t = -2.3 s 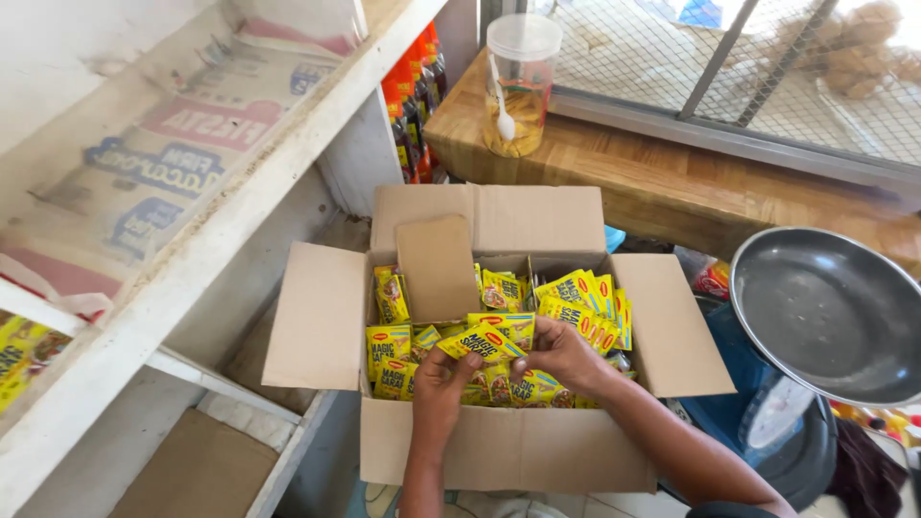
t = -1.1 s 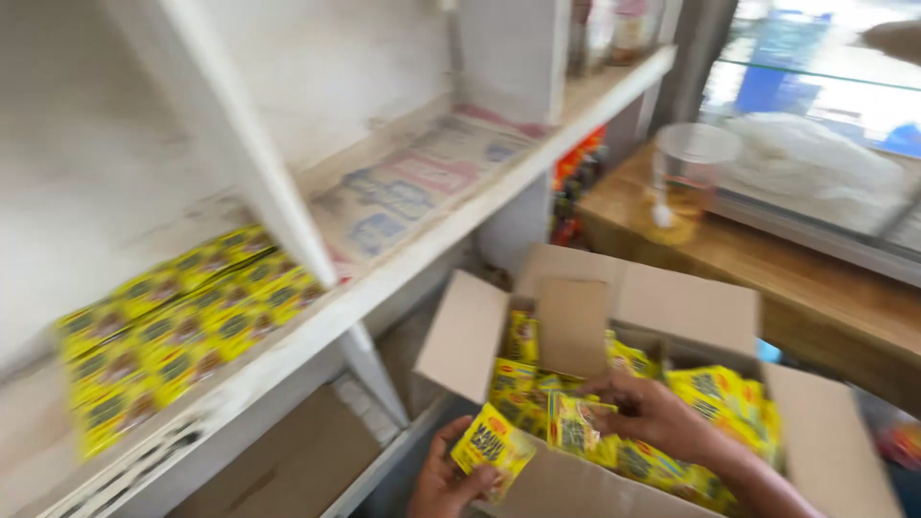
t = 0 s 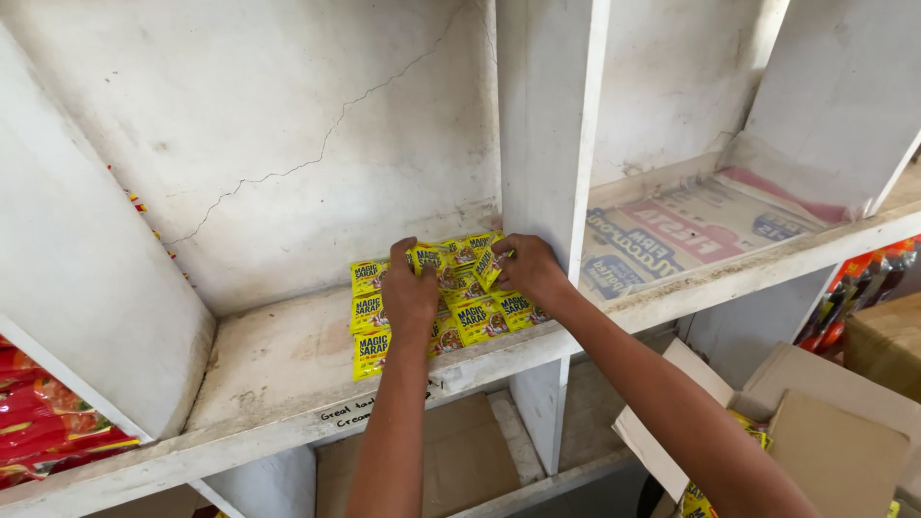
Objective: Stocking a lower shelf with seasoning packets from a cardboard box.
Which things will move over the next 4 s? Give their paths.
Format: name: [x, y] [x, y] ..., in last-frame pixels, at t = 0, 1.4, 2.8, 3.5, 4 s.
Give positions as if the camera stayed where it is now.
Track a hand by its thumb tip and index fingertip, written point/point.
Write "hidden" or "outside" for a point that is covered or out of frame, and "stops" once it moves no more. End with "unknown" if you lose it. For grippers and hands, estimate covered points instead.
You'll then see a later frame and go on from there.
yellow Magic Sarap seasoning packet: [429, 260] [413, 264] stops
yellow Magic Sarap seasoning packet: [491, 268] [487, 248] stops
left hand: [428, 265]/[410, 238] [438, 275]/[436, 272] [439, 281]/[433, 271] [421, 274]/[421, 264] [422, 285]/[417, 292]
right hand: [498, 261]/[493, 252] [512, 264]/[491, 253] [508, 260]/[493, 256] [497, 278]/[485, 276] [470, 296]/[446, 292]

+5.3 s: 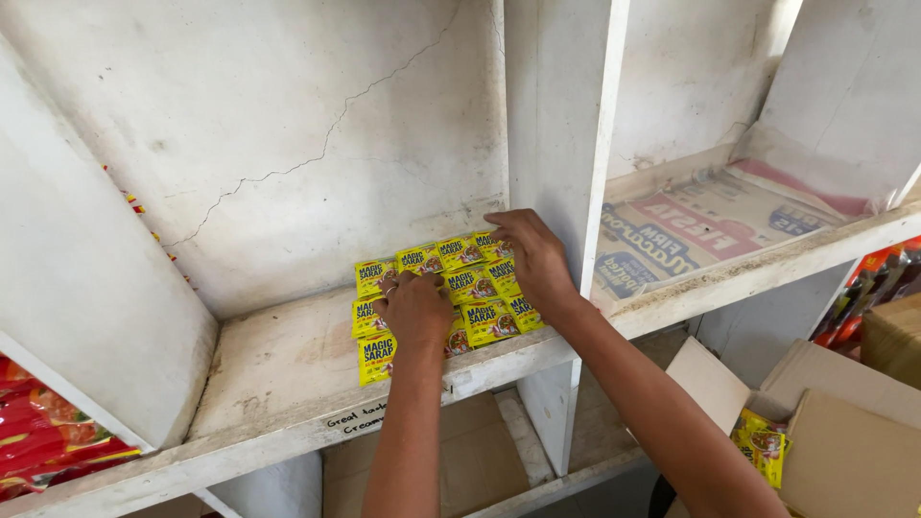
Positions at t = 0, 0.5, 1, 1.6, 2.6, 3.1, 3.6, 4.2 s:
left hand: [438, 291]/[439, 285] [470, 300]/[456, 285] [382, 266]/[384, 250] [330, 337]/[326, 310] [347, 340]/[348, 327] [333, 345]/[333, 324] unknown
right hand: [516, 243]/[490, 219] [565, 264]/[555, 252] [536, 278]/[515, 261] [466, 250]/[444, 242] [456, 254]/[431, 250] [760, 492]/[733, 463] outside outside

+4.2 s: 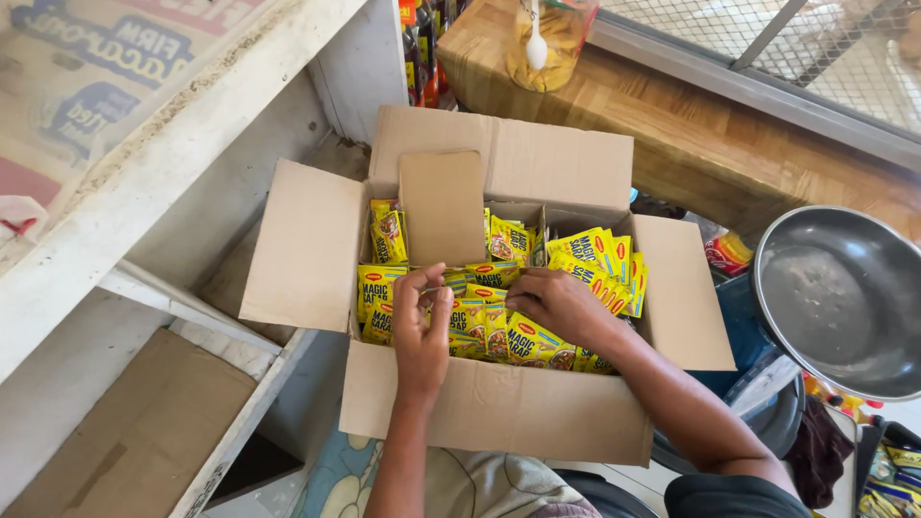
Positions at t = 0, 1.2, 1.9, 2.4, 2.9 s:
yellow Magic Sarap seasoning packet: [492, 283] [507, 279] [533, 260] [529, 268] [524, 255]
left hand: [442, 292]/[437, 273] [472, 292]/[447, 254] [443, 284]/[421, 257] [456, 289]/[431, 253] [438, 288]/[409, 255]
right hand: [510, 305]/[512, 300] [508, 301]/[494, 277] [549, 259]/[540, 241] [543, 272]/[534, 231] [545, 265]/[535, 230]

